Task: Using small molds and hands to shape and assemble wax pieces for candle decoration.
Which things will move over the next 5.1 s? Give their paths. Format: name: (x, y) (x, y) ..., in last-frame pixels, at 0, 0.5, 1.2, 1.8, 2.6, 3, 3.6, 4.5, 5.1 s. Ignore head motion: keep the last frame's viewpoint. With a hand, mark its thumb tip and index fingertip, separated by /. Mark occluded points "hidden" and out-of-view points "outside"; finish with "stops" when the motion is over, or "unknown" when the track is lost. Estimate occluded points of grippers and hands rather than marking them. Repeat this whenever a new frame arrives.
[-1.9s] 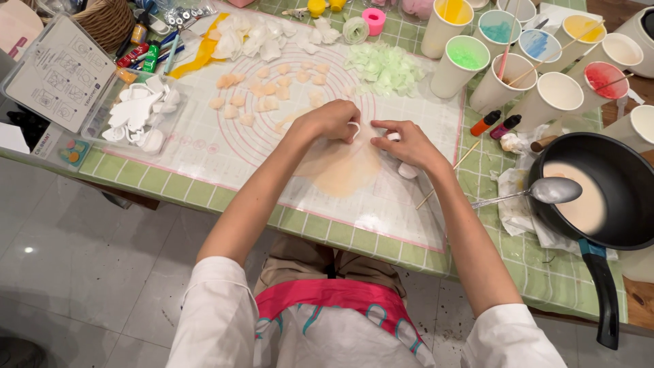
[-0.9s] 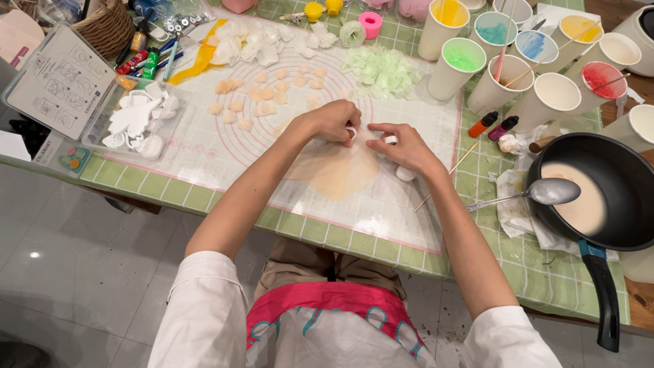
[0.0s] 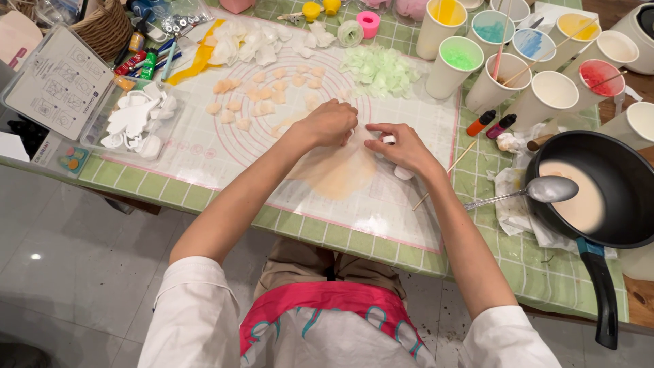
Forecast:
white petal-shaped cutter: (350, 132) (347, 131) (343, 129) (350, 128) (396, 126) (396, 128) (395, 132) (403, 133) (390, 142)
white petal mold, hollow half: (388, 139) (388, 139) (386, 140) (386, 140) (425, 138) (425, 140) (425, 142) (428, 144) (434, 143)
thin peach wax petal: hidden hidden hidden hidden (396, 126) (397, 128) (395, 132) (406, 134) (413, 125)
left hand: (340, 140)/(341, 136) (341, 140)/(342, 135) (340, 138)/(345, 129) (343, 132)/(341, 125) (397, 124)/(399, 120) (398, 127)/(396, 124) (396, 132)/(397, 129) (400, 131)/(398, 127) (392, 137)/(400, 130)
right hand: (366, 145)/(366, 130) (362, 151)/(369, 131) (362, 154)/(370, 131) (362, 152)/(369, 129) (404, 129)/(403, 116) (401, 132)/(401, 120) (403, 133)/(401, 122) (410, 135)/(404, 137) (420, 129)/(416, 129)

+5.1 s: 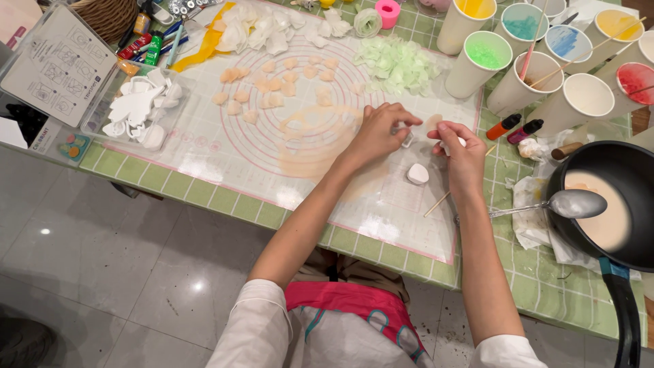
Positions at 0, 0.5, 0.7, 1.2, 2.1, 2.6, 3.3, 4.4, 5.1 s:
white petal mold, hollow half: (456, 142) (440, 142) (440, 135) (432, 135) (429, 138) (467, 127) (437, 133) (440, 134) (430, 136)
white petal mold, domed half: (417, 174) (417, 174) (417, 174) (417, 174) (417, 174) (420, 175) (432, 121) (440, 129) (432, 132)
thin peach wax petal: (434, 122) (428, 121) (426, 121) (432, 134) (429, 139) (466, 127) (437, 134) hidden hidden
left hand: (410, 134)/(420, 127) (422, 122)/(422, 120) (420, 119)/(420, 120) (428, 135)/(423, 135) (430, 131)/(421, 124) (419, 178)/(433, 162) (431, 136)/(428, 86) (441, 136)/(443, 117) (422, 136)/(434, 126)
right hand: (442, 127)/(437, 126) (453, 123)/(435, 117) (456, 123)/(439, 119) (449, 127)/(434, 122) (444, 127)/(426, 127) (487, 123)/(470, 118) (457, 126)/(434, 119) (444, 131)/(438, 117) (425, 136)/(432, 120)

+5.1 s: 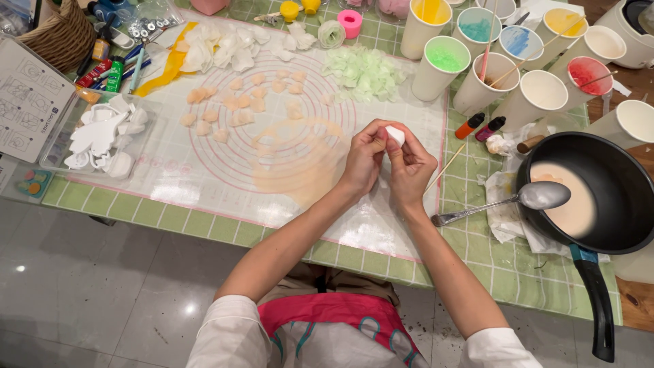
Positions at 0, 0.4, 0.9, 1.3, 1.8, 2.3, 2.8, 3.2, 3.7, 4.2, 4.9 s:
white petal mold, hollow half: (394, 138) (395, 138) (401, 140) (393, 138) (391, 137) (395, 131) (414, 124) (415, 129) (411, 130) (407, 155) (408, 154)
white petal mold, domed half: (395, 134) (396, 134) (400, 134) (394, 134) (392, 133) (391, 128) (380, 138) (394, 172) stops
thin peach wax petal: hidden hidden hidden hidden hidden hidden (414, 123) (415, 128) (396, 126) (378, 134) (382, 134)
left hand: (387, 138)/(397, 129) (388, 131)/(398, 130) (407, 139)/(402, 132) (393, 131)/(399, 126) (390, 131)/(399, 128) (388, 122)/(386, 102) (381, 126)/(383, 127) (392, 131)/(395, 128) (388, 125)/(387, 121) (375, 127)/(376, 126) (378, 127)/(380, 124)
right hand: (389, 139)/(394, 123) (391, 137)/(394, 122) (402, 143)/(395, 125) (393, 136)/(392, 123) (391, 136)/(390, 122) (406, 131)/(395, 114) (435, 122)/(417, 111) (437, 125)/(416, 118) (430, 125)/(411, 116) (385, 146)/(386, 135) (386, 144)/(389, 136)

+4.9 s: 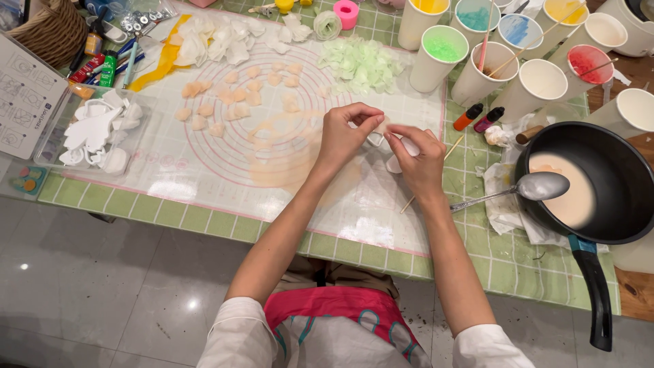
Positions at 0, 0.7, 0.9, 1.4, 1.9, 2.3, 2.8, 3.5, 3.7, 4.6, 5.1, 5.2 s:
white petal mold, hollow half: (410, 146) (414, 148) (415, 149) (433, 144) (433, 145) (433, 147) stops
thin peach wax petal: (383, 126) (389, 125) (391, 124) (290, 78) hidden hidden hidden hidden hidden hidden hidden hidden
left hand: (380, 119)/(381, 116) (387, 120)/(387, 115) (385, 123)/(389, 114) (283, 71)/(282, 67) (273, 85)/(270, 81) (290, 96)/(286, 95) (261, 62)/(257, 59) (262, 78)/(253, 71) (256, 71)/(254, 64) (326, 85)/(318, 81) (208, 89)/(201, 80) (202, 93)/(200, 90)
right hand: (388, 135)/(390, 127) (392, 132)/(395, 129) (393, 133)/(396, 128) (419, 119)/(409, 121) (421, 119)/(410, 124) (421, 121)/(409, 126) (419, 121)/(410, 124) (419, 122)/(409, 125) (417, 122)/(408, 125) (415, 123)/(406, 127) stops

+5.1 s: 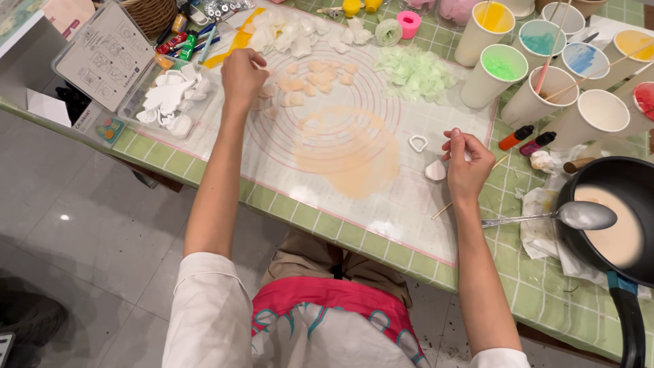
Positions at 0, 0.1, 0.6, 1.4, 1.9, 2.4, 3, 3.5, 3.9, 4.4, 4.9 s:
white petal-shaped cutter: (418, 143) (418, 143) (418, 143) (373, 113) (304, 156) (306, 159) (314, 158) stops
white petal mold, hollow half: (468, 155) (468, 155) (466, 157) (466, 157) (365, 162) (340, 164) hidden hidden hidden hidden hidden
left hand: (266, 75)/(263, 66) (261, 78)/(260, 75) (278, 93)/(270, 89) (377, 125)/(376, 104) (312, 169)/(306, 151) (314, 173)/(309, 152) (306, 170)/(312, 155) (309, 170)/(313, 158) (311, 167)/(310, 156) (311, 168)/(293, 150) (316, 172)/(310, 157)
right hand: (455, 131)/(446, 136) (457, 132)/(446, 137) (453, 132)/(444, 136) (453, 133)/(449, 130) (346, 158)/(343, 147) (319, 168)/(318, 158) (317, 171)/(322, 158) (316, 173)/(325, 169) (315, 171)/(321, 167) (314, 171)/(316, 164) (318, 179)/(322, 150)

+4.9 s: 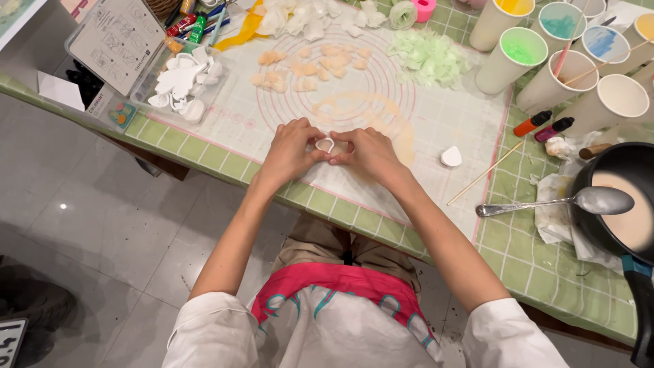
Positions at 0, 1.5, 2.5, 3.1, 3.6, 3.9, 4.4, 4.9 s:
white petal-shaped cutter: (325, 145) (327, 145) (320, 147) (310, 127) (382, 112) (435, 116) (443, 118) (442, 117)
white petal mold, hollow half: hidden (353, 148) (352, 148) (351, 148) (414, 139) (464, 144) (471, 146) (471, 145)
left hand: (327, 158)/(322, 143) (320, 154)/(319, 147) (316, 154)/(314, 145) (309, 132)/(312, 131) (380, 113)/(382, 110) (434, 119)/(432, 116) (447, 118)/(438, 117) (444, 112)/(447, 115)
right hand: (330, 165)/(333, 136) (330, 164)/(333, 129) (329, 164)/(334, 132) (329, 164)/(333, 131) (384, 133)/(388, 103) (438, 127)/(445, 108) (444, 129)/(453, 112) (450, 126)/(453, 112)

